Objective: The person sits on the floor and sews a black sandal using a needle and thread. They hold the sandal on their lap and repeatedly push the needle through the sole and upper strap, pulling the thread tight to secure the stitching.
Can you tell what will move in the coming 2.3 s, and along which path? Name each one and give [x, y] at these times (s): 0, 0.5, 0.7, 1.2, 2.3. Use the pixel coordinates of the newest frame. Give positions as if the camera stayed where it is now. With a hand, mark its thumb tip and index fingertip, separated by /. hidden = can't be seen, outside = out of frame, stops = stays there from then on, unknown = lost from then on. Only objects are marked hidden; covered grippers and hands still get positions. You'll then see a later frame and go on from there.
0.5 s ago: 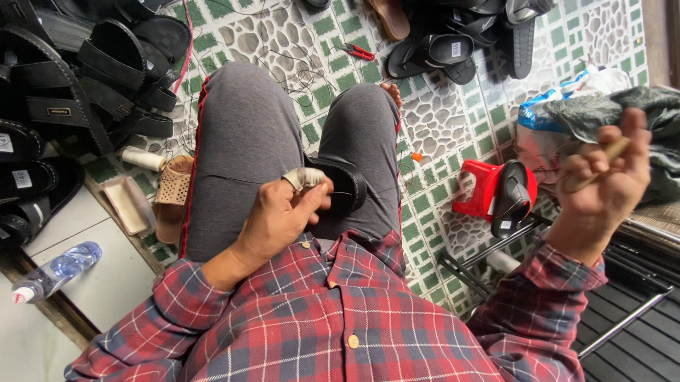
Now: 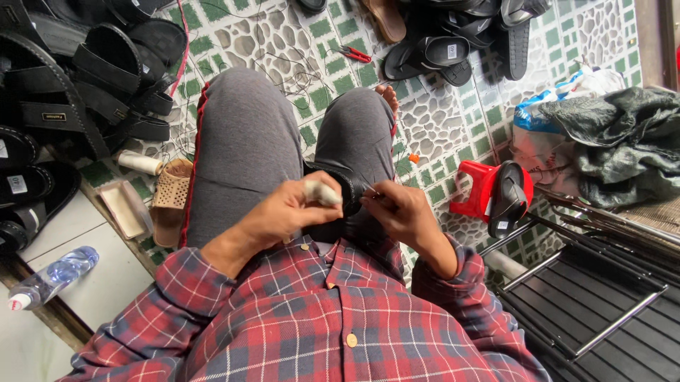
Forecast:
black sandal: [342, 191] [330, 189] [332, 198] [346, 227] [350, 225]
wooden-handled sewing awl: [376, 195] [376, 192] [365, 185] hidden [415, 224]
thin dark sewing thread: [352, 198] [332, 134] [313, 128] [346, 211] hidden
left hand: [337, 212]/[336, 208] [344, 75]/[342, 88] [327, 94]/[330, 110] [337, 209]/[337, 207] [304, 249]/[310, 235]
right hand: [367, 202]/[368, 196] [358, 198]/[361, 195] [344, 200]/[350, 172] [364, 234]/[366, 211] [391, 235]/[390, 195]

